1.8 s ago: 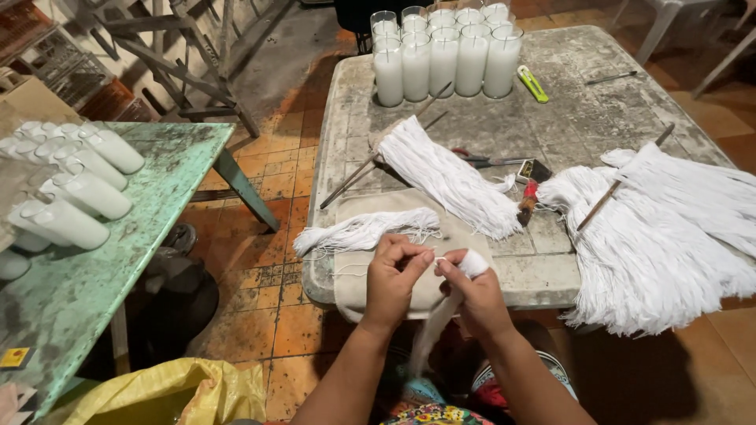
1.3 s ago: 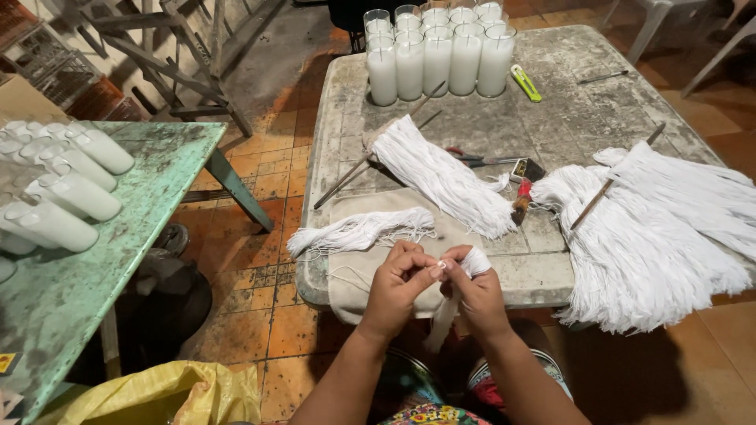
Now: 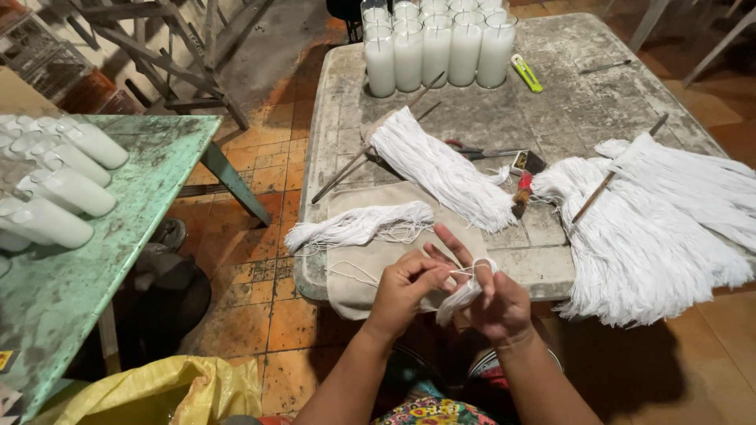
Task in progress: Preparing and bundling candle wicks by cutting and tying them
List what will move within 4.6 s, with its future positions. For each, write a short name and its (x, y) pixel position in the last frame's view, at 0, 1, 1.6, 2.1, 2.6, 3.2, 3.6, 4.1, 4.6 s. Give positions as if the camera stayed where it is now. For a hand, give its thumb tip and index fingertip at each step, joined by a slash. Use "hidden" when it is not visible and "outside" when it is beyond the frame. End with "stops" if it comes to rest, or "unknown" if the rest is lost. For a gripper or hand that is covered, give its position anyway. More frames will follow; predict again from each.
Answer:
bundle of looped white wicks: (468, 290) (511, 267) (480, 197) (444, 212) (660, 186) (497, 241) (492, 245) (522, 265) (553, 275)
single white wick strand: (462, 272) (479, 285) hidden hidden hidden hidden hidden hidden hidden
single white wick strand: hidden hidden hidden hidden (523, 254) (466, 253) (457, 285) (452, 248) (434, 270)
left hand: (446, 269)/(450, 264) (476, 289)/(475, 284) (398, 219)/(397, 214) (401, 226)/(400, 220) (401, 228)/(400, 213) (453, 249)/(461, 245) (441, 244)/(455, 228) (405, 260)/(406, 263) (329, 259)/(331, 256)
right hand: (498, 279)/(487, 305) (508, 236)/(501, 205) (446, 200)/(447, 199) (417, 221)/(421, 221) (699, 139)/(691, 148) (472, 243)/(468, 250) (459, 256)/(462, 253) (525, 239)/(523, 234) (565, 248)/(554, 240)

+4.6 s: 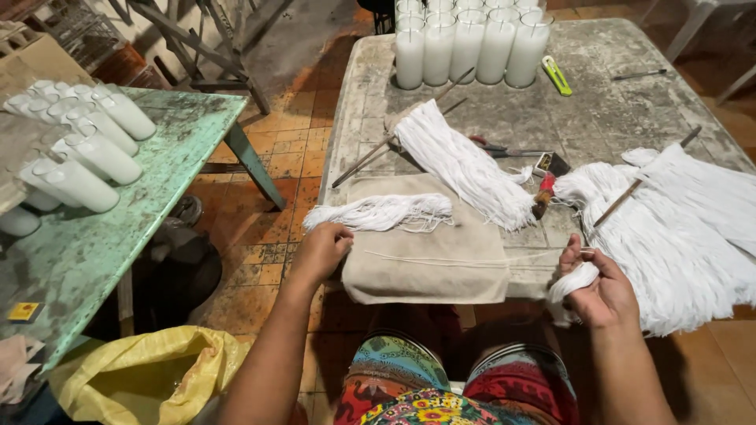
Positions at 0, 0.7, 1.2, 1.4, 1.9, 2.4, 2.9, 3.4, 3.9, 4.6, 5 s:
bundle of looped white wicks: (575, 279) (564, 280) (641, 247) (632, 247) (516, 246) (501, 245) (501, 252) (512, 254) (489, 271) (680, 274) (526, 220)
single white wick strand: (455, 262) (460, 264) (475, 238) (472, 242) (369, 264) (369, 262) (369, 267) (368, 269) (478, 248) hidden hidden
left hand: (351, 242)/(353, 240) (386, 258)/(381, 258) (357, 246)/(354, 245) (349, 248)/(345, 248) (468, 246)/(469, 227) (475, 251)/(475, 243) (460, 242)/(458, 232) (465, 247)/(462, 242) (464, 253)/(462, 242) (496, 298)/(504, 284) (427, 219)/(428, 216)
right hand: (590, 252)/(579, 243) (580, 250)/(574, 251) (608, 236)/(625, 225) (592, 226)/(616, 216) (468, 238)/(493, 203) (476, 247)/(469, 257) (469, 246)/(467, 246) (473, 246)/(476, 242) (503, 241)/(498, 252) outside (492, 212)/(499, 200)

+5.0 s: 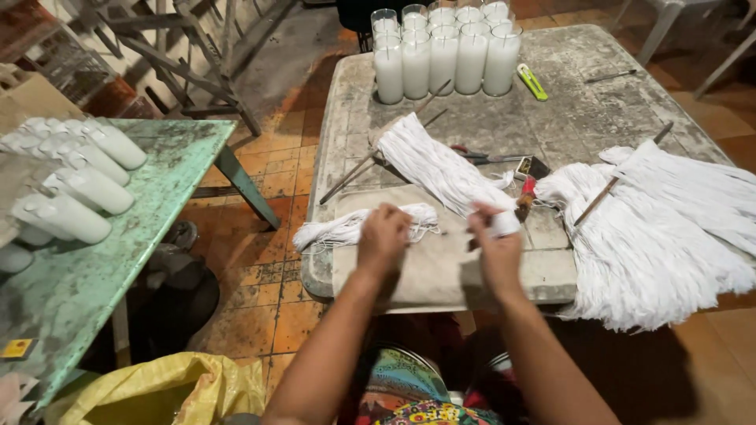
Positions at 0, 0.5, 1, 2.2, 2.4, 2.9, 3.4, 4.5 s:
bundle of looped white wicks: (504, 223) (431, 217) (512, 235) (573, 243) (574, 241) (572, 242) (573, 242) (623, 250)
left hand: (412, 229)/(413, 226) (410, 220)/(409, 217) (416, 223)/(410, 207) (346, 264)/(345, 263) (335, 255)/(336, 254) (350, 264)/(348, 266) (345, 262)/(345, 259) (347, 272)/(346, 266)
right hand: (472, 217)/(478, 206) (410, 228)/(406, 209) (506, 192)/(500, 192) (541, 243)/(542, 244) (547, 238)/(548, 241) (546, 237)/(547, 241) (546, 239)/(548, 241) (592, 238)/(614, 223)

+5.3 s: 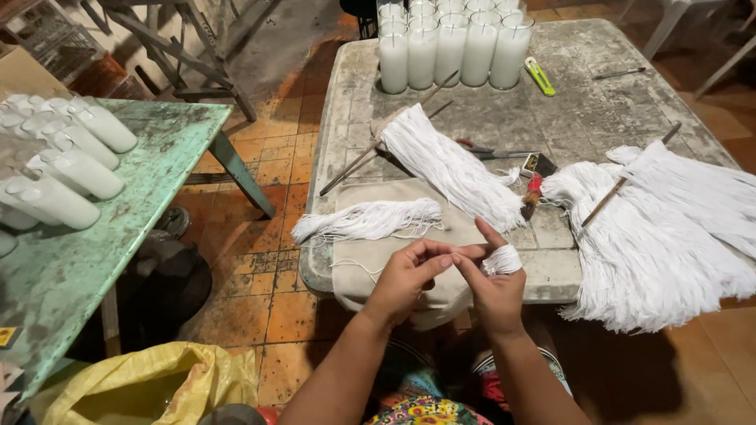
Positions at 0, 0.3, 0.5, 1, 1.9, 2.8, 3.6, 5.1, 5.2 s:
bundle of looped white wicks: (502, 260) (476, 255) (459, 262) (484, 258) (465, 281) (515, 187) (453, 207) (524, 266) (528, 265)
single white wick strand: (359, 267) (358, 267) (358, 267) (359, 270) (460, 258) hidden hidden hidden hidden
left hand: (451, 259)/(452, 248) (451, 263)/(451, 255) (457, 274)/(457, 265) (447, 263)/(446, 259) (450, 256)/(450, 253) (410, 215)/(410, 210) (409, 215)/(410, 206) (385, 254)/(381, 262) (363, 257)/(358, 262)
right hand: (452, 256)/(478, 218) (458, 258)/(450, 261) (441, 267)/(431, 259) (456, 253)/(452, 255) (485, 248)/(469, 258) (478, 179)/(483, 169) (427, 213)/(431, 210) (537, 226)/(535, 231) (546, 226)/(543, 233)

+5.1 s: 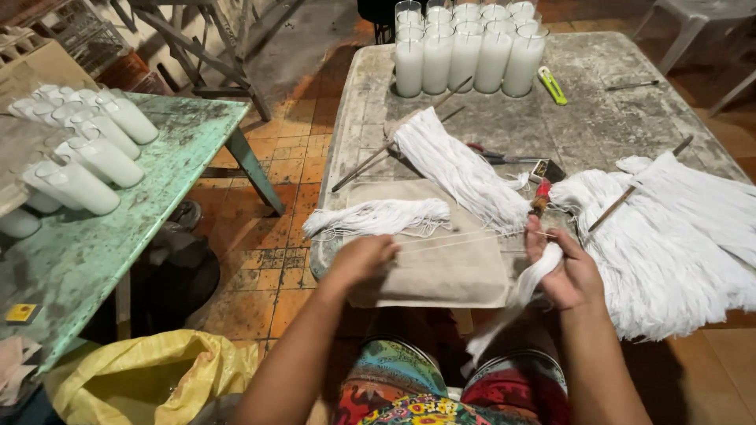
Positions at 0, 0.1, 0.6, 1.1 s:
single white wick strand: (461, 241) (454, 247) (457, 250) (453, 255)
left hand: (401, 250)/(395, 258) (378, 252)/(373, 258) (386, 253)/(386, 248) (360, 252)/(359, 251)
right hand: (553, 230)/(551, 235) (562, 231)/(559, 237) (567, 234)/(560, 239) (574, 233)/(565, 246)

